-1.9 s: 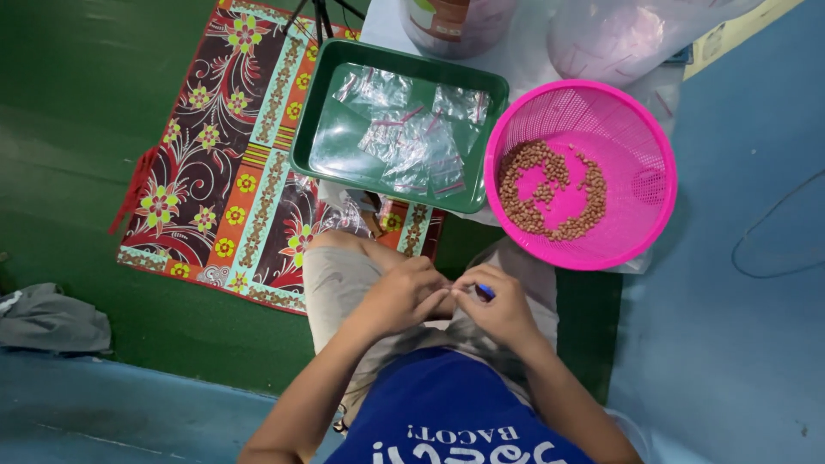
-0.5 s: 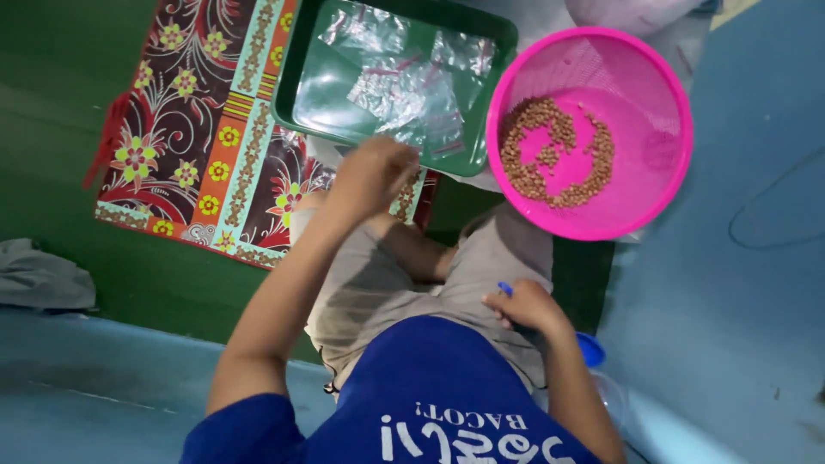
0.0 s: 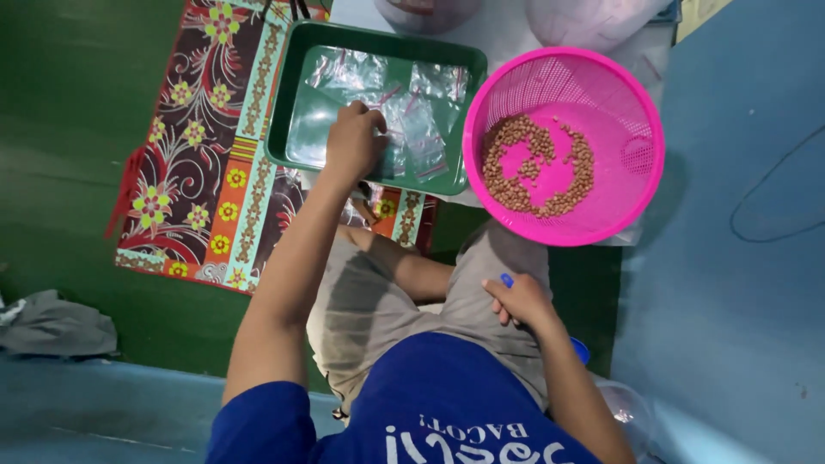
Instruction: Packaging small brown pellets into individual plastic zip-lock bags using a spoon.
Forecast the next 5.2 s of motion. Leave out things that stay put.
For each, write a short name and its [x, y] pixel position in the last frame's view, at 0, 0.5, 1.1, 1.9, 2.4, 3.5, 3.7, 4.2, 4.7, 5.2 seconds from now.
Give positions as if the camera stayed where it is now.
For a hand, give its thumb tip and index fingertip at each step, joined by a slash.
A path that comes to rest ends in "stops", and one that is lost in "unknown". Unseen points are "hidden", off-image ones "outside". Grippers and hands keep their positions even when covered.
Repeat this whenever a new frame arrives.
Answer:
blue plastic spoon: [535, 309] [496, 294] [485, 286] [480, 279] [486, 279] [520, 291] [586, 221] [532, 199] [552, 199] [540, 203]
small clear zip-lock bag: [384, 122] [407, 199] [439, 253] [446, 259] [441, 266] [405, 257] [386, 239] [404, 243] stops
left hand: [385, 143]/[381, 134] [393, 209]/[391, 202] [431, 276]/[422, 267] [435, 276]/[433, 272] [443, 289]/[438, 285] [401, 271]/[403, 262] [379, 261]/[380, 245] [394, 259]/[394, 251] stops
right hand: [489, 288]/[498, 313] [453, 298]/[462, 268] [446, 270]/[452, 266] [441, 288]/[450, 277] [447, 283]/[449, 281] [585, 264]/[537, 252] [648, 237]/[621, 226] [541, 219]/[543, 202] [571, 219]/[567, 204] [556, 219]/[551, 207]

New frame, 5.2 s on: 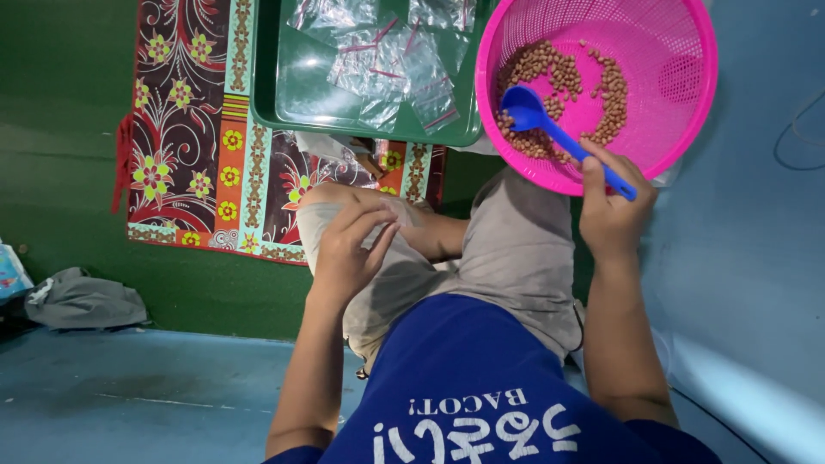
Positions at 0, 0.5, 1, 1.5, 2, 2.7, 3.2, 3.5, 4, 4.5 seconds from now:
blue plastic spoon: [565, 139] [579, 137] [584, 133] [585, 144] [497, 193] [559, 240] [495, 243] stops
small clear zip-lock bag: [402, 214] [404, 215] [401, 215] [399, 212] [401, 189] [400, 195] [454, 258] [449, 245] stops
left hand: [399, 222]/[397, 216] [400, 221]/[398, 217] [400, 225]/[398, 220] [393, 224]/[391, 214] [403, 200]/[384, 193] [405, 206]/[399, 201] [449, 262]/[438, 251] [443, 251]/[440, 246] [439, 244]/[439, 239] [448, 252]/[439, 238]
right hand: [586, 157]/[578, 142] [604, 156]/[598, 141] [610, 153]/[603, 138] [632, 167]/[620, 154] [532, 225]/[522, 204] [622, 267]/[574, 252] [462, 250]/[463, 247] [457, 252]/[458, 236] [461, 241]/[461, 237] [460, 242]/[460, 239]

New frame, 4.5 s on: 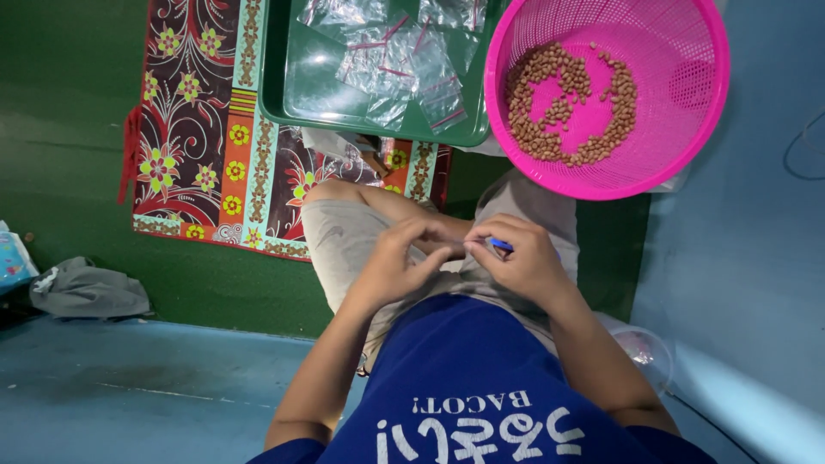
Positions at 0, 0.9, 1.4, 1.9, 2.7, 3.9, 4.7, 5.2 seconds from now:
blue plastic spoon: [501, 246] [505, 255] [541, 243] [792, 129] [579, 268] [556, 224] [511, 226] [517, 224]
small clear zip-lock bag: [455, 247] [459, 259] [490, 232] hidden hidden hidden hidden hidden
small clear zip-lock bag: [387, 110] [387, 110] [387, 110] [387, 110] [387, 110] [392, 84] [431, 236] [436, 244]
left hand: [454, 253]/[446, 239] [463, 255]/[454, 246] [454, 254]/[448, 216] [456, 274]/[459, 257] [437, 182]/[434, 174] [392, 91]/[386, 85] [428, 211]/[448, 206] [444, 227]/[445, 206]
right hand: [467, 243]/[467, 240] [460, 254]/[462, 254] [505, 228]/[506, 228] outside/[820, 43] [516, 260]/[534, 282] [521, 222]/[535, 250] [470, 212]/[468, 207] [475, 221]/[472, 215]

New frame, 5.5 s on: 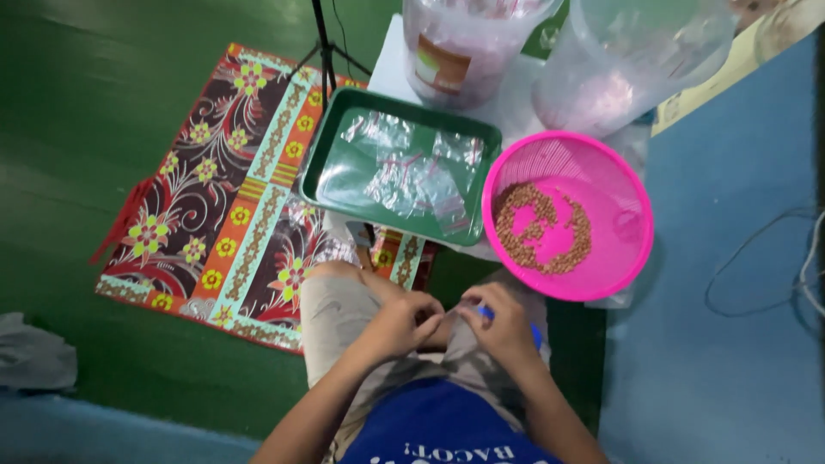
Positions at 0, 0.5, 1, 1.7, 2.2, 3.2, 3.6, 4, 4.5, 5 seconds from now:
blue plastic spoon: [503, 321] [477, 341] [462, 331] [475, 326] [488, 333] [568, 294] [557, 260] [559, 268] [568, 261] [568, 260]
small clear zip-lock bag: [451, 313] [433, 307] [440, 300] [451, 319] [435, 294] stops
left hand: [438, 322]/[438, 318] [435, 340]/[433, 335] [435, 324]/[429, 319] [427, 334]/[433, 325] [419, 306]/[421, 301] [409, 310]/[410, 301] stops
right hand: [456, 310]/[463, 300] [437, 333]/[443, 323] [438, 334]/[442, 330] [446, 331]/[451, 322] [444, 322]/[453, 310] [636, 303]/[585, 291] [556, 278]/[560, 262] [586, 279]/[572, 270] [591, 278]/[584, 266] [592, 279]/[585, 267]

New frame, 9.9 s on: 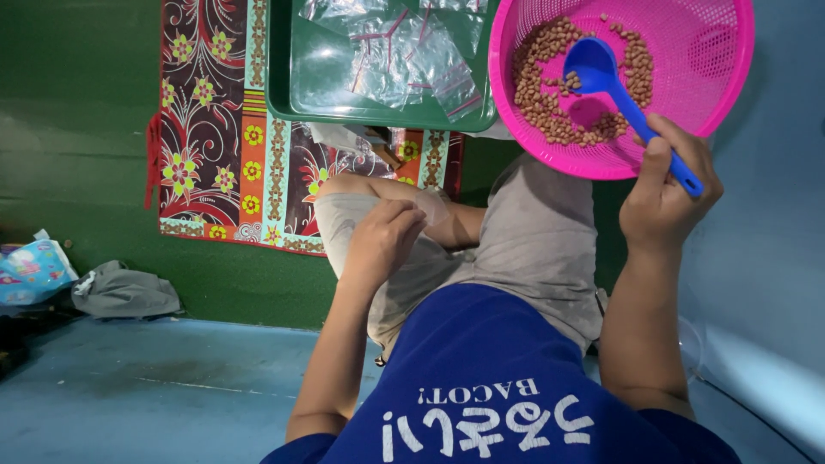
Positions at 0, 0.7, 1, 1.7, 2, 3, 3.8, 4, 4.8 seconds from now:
blue plastic spoon: [632, 113] [631, 113] [635, 115] [610, 132] [532, 176] [563, 211] [518, 227] [512, 229] [509, 233]
small clear zip-lock bag: [432, 205] [432, 207] [431, 206] [434, 199] [432, 178] [440, 183] [461, 230] stops
left hand: [421, 223]/[421, 216] [421, 224]/[421, 216] [422, 223]/[421, 216] [420, 216]/[420, 199] [426, 193]/[405, 181] [431, 204]/[432, 190] [452, 235]/[455, 227] stops
right hand: [656, 137]/[653, 117] [657, 137]/[653, 118] [678, 138]/[660, 120] [656, 166]/[643, 141] [582, 206]/[557, 180] [630, 243]/[583, 222] [468, 231]/[471, 211] [471, 231]/[469, 226] [465, 234]/[465, 232]

